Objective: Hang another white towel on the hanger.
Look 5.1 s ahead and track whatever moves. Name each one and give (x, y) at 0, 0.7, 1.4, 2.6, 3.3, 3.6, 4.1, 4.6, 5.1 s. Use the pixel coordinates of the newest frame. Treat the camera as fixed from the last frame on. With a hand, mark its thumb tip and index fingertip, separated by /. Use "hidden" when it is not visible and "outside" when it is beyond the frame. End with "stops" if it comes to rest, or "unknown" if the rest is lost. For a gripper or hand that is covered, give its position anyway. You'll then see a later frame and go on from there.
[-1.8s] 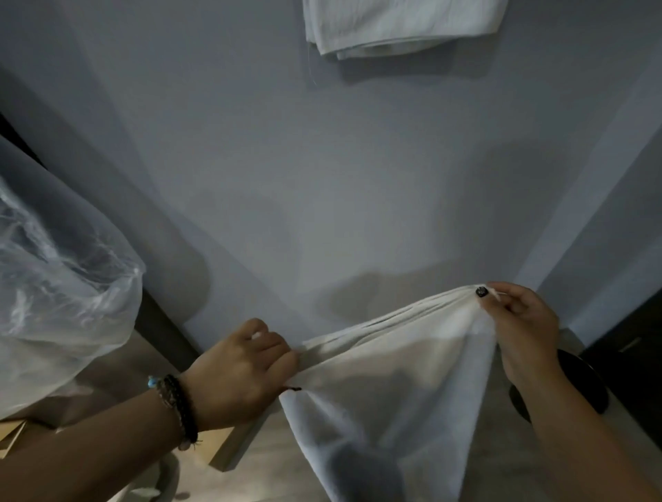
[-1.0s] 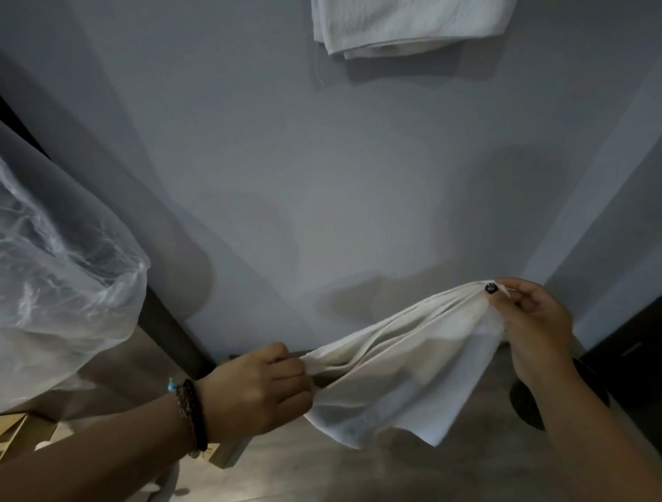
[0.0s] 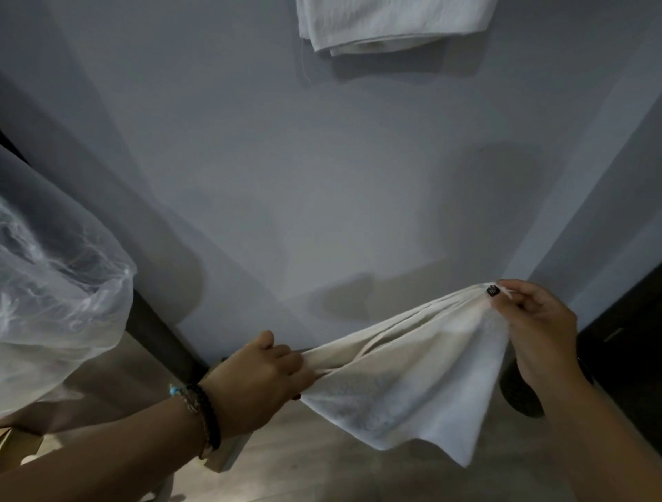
white towel: (419, 373) (415, 371) (471, 400) (421, 333) (393, 291) (372, 422) (252, 359) (111, 139) (82, 206)
left hand: (293, 402)/(304, 391) (283, 432)/(305, 400) (341, 395)/(364, 381) (307, 203)/(270, 207) (235, 238)/(267, 240) (299, 394)/(294, 398) (179, 298)/(179, 318) outside outside
right hand: (492, 291)/(496, 281) (472, 277)/(478, 270) (524, 313)/(530, 305) (579, 186)/(590, 172) (511, 179)/(484, 197) (425, 363)/(425, 373) (325, 288)/(328, 297) outside/(223, 7) (119, 5)/(148, 19)

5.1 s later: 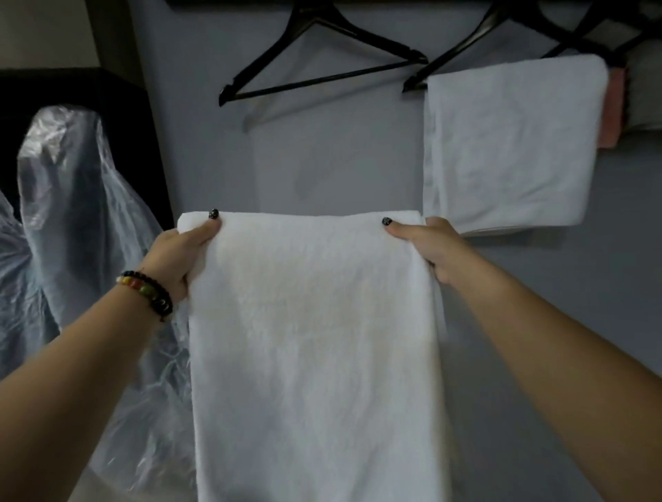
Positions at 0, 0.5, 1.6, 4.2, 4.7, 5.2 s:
white towel: (316, 357) (297, 339) (297, 232) outside outside outside
black wooden hanger: (319, 36) (319, 36) (318, 31) (618, 447) (535, 402) (541, 431)
left hand: (223, 215)/(221, 232) (262, 236)/(261, 253) (277, 191)/(277, 208) unknown
right hand: (379, 224)/(384, 228) (376, 288)/(380, 297) (354, 33)/(359, 32) (545, 445)/(532, 413) (487, 452)/(516, 414) outside/(554, 466)

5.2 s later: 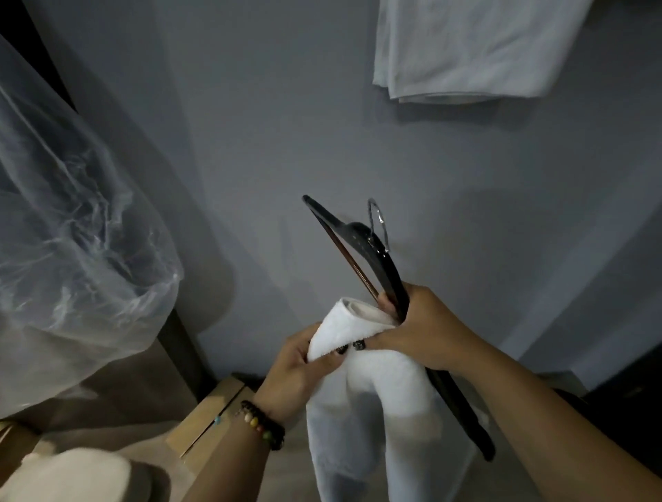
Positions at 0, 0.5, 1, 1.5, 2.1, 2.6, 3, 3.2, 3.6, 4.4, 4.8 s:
white towel: (378, 404) (366, 404) (325, 366) (342, 358) (318, 348) (305, 333) (304, 379) (315, 341) (323, 343) (363, 357) (353, 365)
black wooden hanger: (391, 290) (394, 314) (349, 399) (341, 420) (313, 414) (286, 368) (300, 345) (282, 367) (314, 380) (296, 403) (302, 417)
left hand: (349, 350)/(356, 338) (339, 306)/(349, 318) (299, 285)/(307, 288) (329, 289)/(330, 293) (286, 277)/(293, 292) (236, 263)/(256, 270) (225, 266)/(237, 269) (212, 281)/(213, 280) (239, 256)/(249, 268) (242, 283)/(253, 291) (261, 331)/(259, 336)
right hand: (358, 342)/(394, 317) (417, 355)/(422, 363) (409, 422)/(388, 394) (337, 317)/(335, 261) (342, 396)/(342, 361) (359, 351)/(381, 335) (362, 307)/(388, 316) (359, 302)/(388, 312) (356, 292)/(385, 301) (352, 281)/(378, 285) (345, 288)/(371, 295)

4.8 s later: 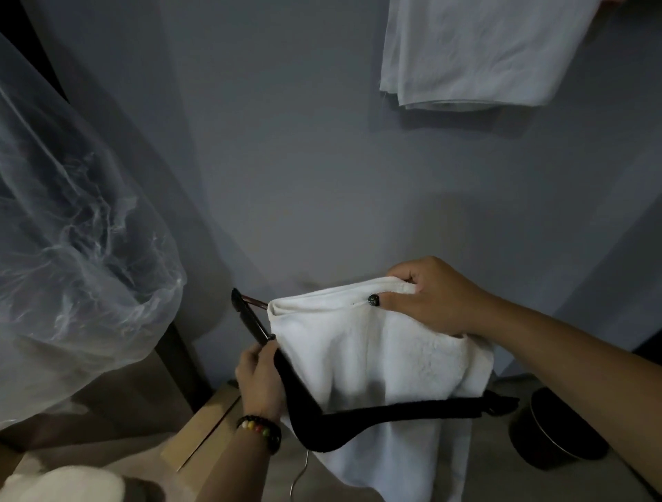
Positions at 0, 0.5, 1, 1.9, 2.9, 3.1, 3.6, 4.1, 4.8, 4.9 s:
white towel: (383, 373) (376, 361) (420, 332) (354, 335) (362, 325) (348, 328) (353, 352) (315, 280) (288, 259) (284, 256)
black wooden hanger: (323, 426) (333, 403) (324, 343) (345, 218) (305, 206) (338, 218) (331, 215) (316, 115) (267, 85) (289, 79)
left hand: (278, 339)/(275, 344) (328, 377)/(316, 395) (330, 311)/(308, 316) (354, 221)/(341, 201) (311, 217)/(293, 198) (331, 224)/(312, 200) (331, 220)/(317, 197) (262, 297)/(254, 317) (265, 276)/(285, 279) (241, 271)/(252, 274)
right hand: (372, 295)/(397, 301) (371, 278)/(394, 290) (496, 253)/(505, 281) (432, 274)/(432, 270) (471, 336)/(486, 377) (438, 351)/(451, 359) (343, 235)/(364, 239) (330, 153)/(343, 166) (286, 115)/(296, 123) (303, 111)/(307, 118)

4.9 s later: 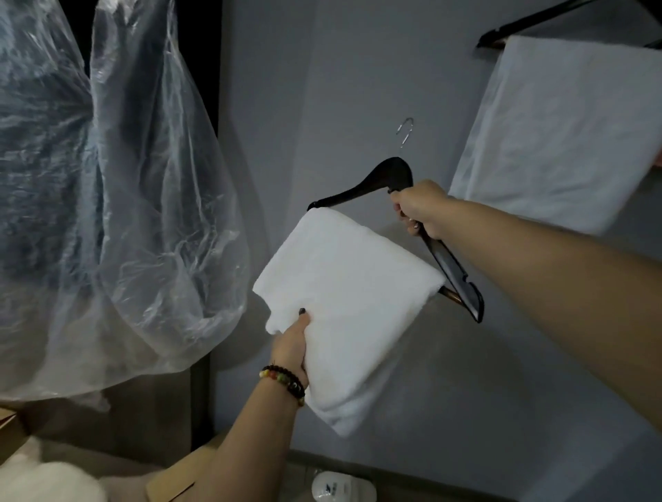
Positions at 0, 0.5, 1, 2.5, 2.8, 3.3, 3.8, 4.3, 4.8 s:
white towel: (346, 305) (349, 265) (366, 272) (403, 230) (388, 240) (364, 250) (332, 259) (342, 186) (371, 91)
black wooden hanger: (391, 178) (430, 128) (443, 112) (483, 2) outside (372, 20) (359, 65) (368, 31) outside
left hand: (311, 308)/(315, 314) (281, 282)/(285, 282) (307, 311)/(303, 308) (392, 304)/(380, 305) (331, 292)/(298, 303) (269, 160)/(267, 177) (262, 137)/(244, 117) (318, 80)/(308, 80) outside
right hand: (394, 200)/(398, 205) (435, 159)/(440, 156) (444, 146)/(448, 148) (481, 58)/(486, 74) (458, 47)/(464, 69) (405, 79)/(413, 103) (391, 118)/(397, 142) (384, 86)/(393, 96) outside

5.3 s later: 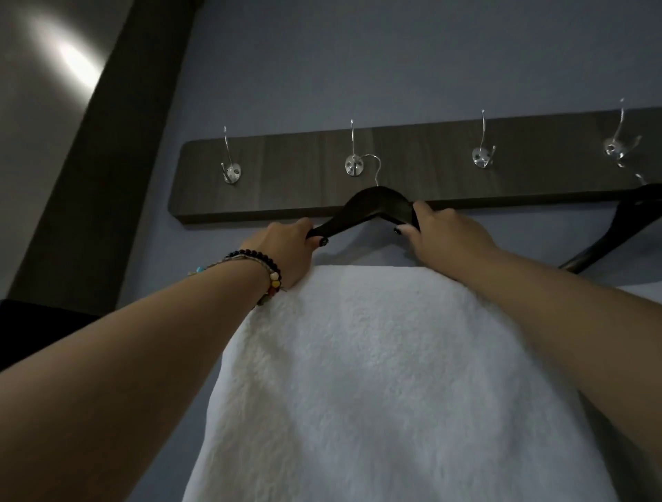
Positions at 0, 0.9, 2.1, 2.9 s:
white towel: (388, 393) (378, 466) (380, 450) (414, 460)
black wooden hanger: (375, 204) (376, 252) stops
left hand: (320, 230)/(309, 238) (254, 280)/(227, 296) outside outside
right hand: (402, 220)/(420, 211) (490, 276)/(488, 289) outside outside

